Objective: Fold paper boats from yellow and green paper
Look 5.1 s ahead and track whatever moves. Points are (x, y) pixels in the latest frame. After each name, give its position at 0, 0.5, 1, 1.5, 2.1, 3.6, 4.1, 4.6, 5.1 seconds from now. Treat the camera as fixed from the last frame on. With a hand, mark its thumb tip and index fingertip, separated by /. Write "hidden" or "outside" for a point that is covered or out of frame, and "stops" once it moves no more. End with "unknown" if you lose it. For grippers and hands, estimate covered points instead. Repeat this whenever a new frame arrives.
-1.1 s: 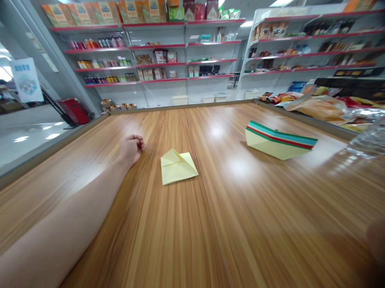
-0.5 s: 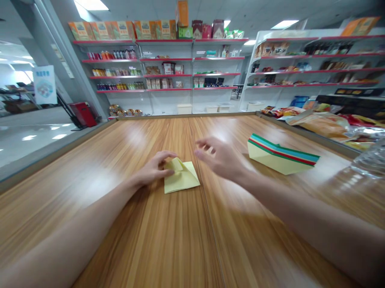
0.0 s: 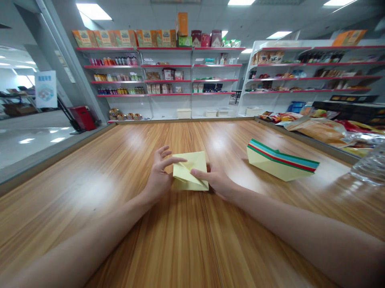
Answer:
folded yellow paper: (191, 170) (187, 164) (189, 166) (193, 176) (193, 179) (197, 185) (197, 186) (199, 191) (198, 193)
left hand: (184, 168)/(183, 159) (180, 165)/(177, 153) (180, 165)/(184, 152) (190, 174)/(186, 176) (190, 167)/(189, 161) (187, 167)/(188, 166) (190, 172)/(192, 182) (189, 179)/(179, 190) (186, 173)/(179, 190)
right hand: (192, 173)/(189, 169) (199, 166)/(205, 147) (195, 172)/(190, 170) (195, 173)/(191, 171) (197, 167)/(193, 165) (203, 163)/(198, 173) (202, 166)/(198, 175) (201, 169)/(198, 178) (200, 170)/(198, 180)

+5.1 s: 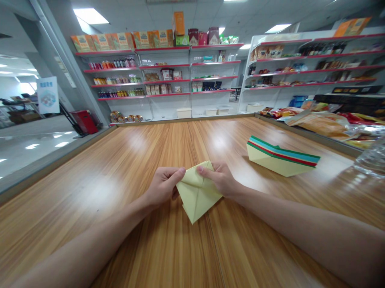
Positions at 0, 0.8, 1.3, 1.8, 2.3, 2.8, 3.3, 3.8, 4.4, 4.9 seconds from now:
folded yellow paper: (199, 191) (204, 198) (196, 190) (190, 176) (191, 195) (188, 188) (188, 186) (191, 183) (192, 184) (185, 160)
left hand: (185, 172)/(179, 189) (183, 186)/(173, 198) (180, 173)/(172, 195) (185, 170)/(183, 180) (192, 175)/(189, 181) (185, 170)/(185, 178) (184, 166)/(185, 174) (187, 167)/(187, 177) (187, 167)/(189, 174) (175, 156)/(178, 156)
right hand: (199, 168)/(198, 178) (198, 174)/(199, 182) (198, 169)/(196, 178) (198, 167)/(195, 161) (189, 182)/(192, 178) (196, 170)/(201, 184) (203, 161)/(207, 180) (194, 172)/(191, 179) (191, 177)/(186, 176) (199, 162)/(192, 166)

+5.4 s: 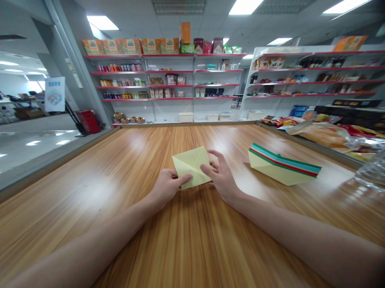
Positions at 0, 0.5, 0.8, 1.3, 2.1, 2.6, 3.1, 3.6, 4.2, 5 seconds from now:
folded yellow paper: (192, 167) (194, 169) (195, 168) (193, 175) (192, 165) (191, 163) (192, 162) (195, 157) (197, 161) (191, 163)
left hand: (193, 176)/(194, 178) (195, 175)/(195, 179) (193, 172)/(182, 167) (193, 172)/(194, 174) (190, 172)/(193, 178) (185, 170)/(195, 176) (186, 178)/(184, 189) (193, 173)/(192, 186) (194, 177)/(191, 189) (181, 163)/(178, 166)
right hand: (203, 166)/(207, 152) (197, 173)/(194, 171) (196, 172)/(193, 168) (195, 177)/(190, 173) (199, 168)/(199, 180) (201, 170)/(203, 184) (206, 167)/(206, 181) (203, 165)/(200, 168) (202, 168)/(200, 167) (199, 169)/(199, 162)

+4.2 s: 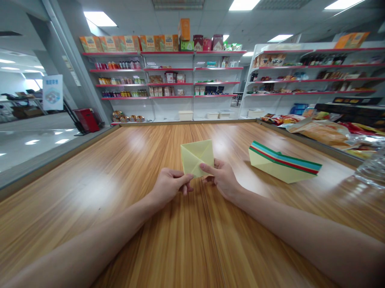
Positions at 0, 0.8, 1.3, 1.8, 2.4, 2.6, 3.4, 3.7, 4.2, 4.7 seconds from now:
folded yellow paper: (198, 159) (191, 161) (198, 184) (200, 180) (200, 179) (201, 179) (190, 169) (187, 177) (187, 179) (194, 187)
left hand: (195, 175)/(192, 187) (181, 160)/(179, 164) (193, 172)/(187, 177) (196, 175)/(196, 176) (198, 176)/(199, 185) (199, 178)/(199, 187) (184, 167)/(185, 164) (184, 167)/(181, 158) (184, 166)/(181, 159) (192, 172)/(189, 168)
right hand: (203, 165)/(200, 165) (199, 167)/(199, 160) (196, 176)/(193, 173) (198, 171)/(196, 169) (198, 172)/(196, 173) (198, 173)/(196, 172) (207, 162)/(207, 151) (201, 170)/(201, 163) (201, 168)/(203, 173) (204, 167)/(202, 178)

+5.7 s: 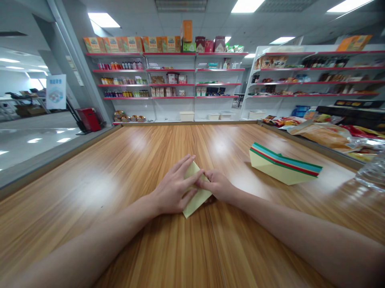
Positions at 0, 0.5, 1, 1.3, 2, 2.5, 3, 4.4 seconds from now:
folded yellow paper: (196, 190) (195, 189) (192, 186) (190, 182) (192, 167) (193, 167) (194, 169) (191, 165)
left hand: (193, 187)/(203, 168) (196, 181)/(196, 165) (185, 177)/(193, 162) (177, 171)/(190, 162) (185, 162)/(181, 148) (187, 177)/(190, 157) (186, 168)/(188, 154) (191, 172)/(191, 158)
right hand: (194, 181)/(198, 189) (196, 178)/(196, 182) (196, 179)/(194, 180) (195, 182)/(187, 171) (203, 172)/(197, 161) (210, 172)/(200, 161) (212, 171)/(201, 161) (208, 168)/(200, 159)

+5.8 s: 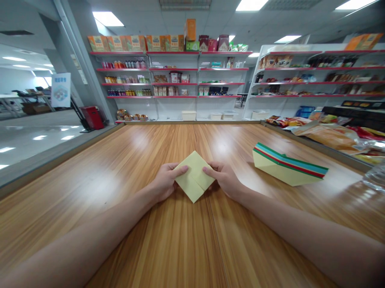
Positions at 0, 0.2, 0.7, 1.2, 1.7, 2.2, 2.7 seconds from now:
folded yellow paper: (194, 176) (193, 190) (193, 201) (187, 191) (187, 180) (194, 179) (189, 171)
left hand: (189, 168)/(193, 169) (187, 179)/(192, 182) (197, 176)/(197, 185) (188, 164)/(189, 178) (186, 167)/(189, 171) (193, 170)/(192, 158) (187, 163)/(187, 169)
right hand: (204, 169)/(199, 167) (200, 179)/(200, 181) (198, 186)/(199, 190) (206, 166)/(196, 174) (202, 188)/(186, 181) (195, 183)/(194, 187) (198, 174)/(198, 175)

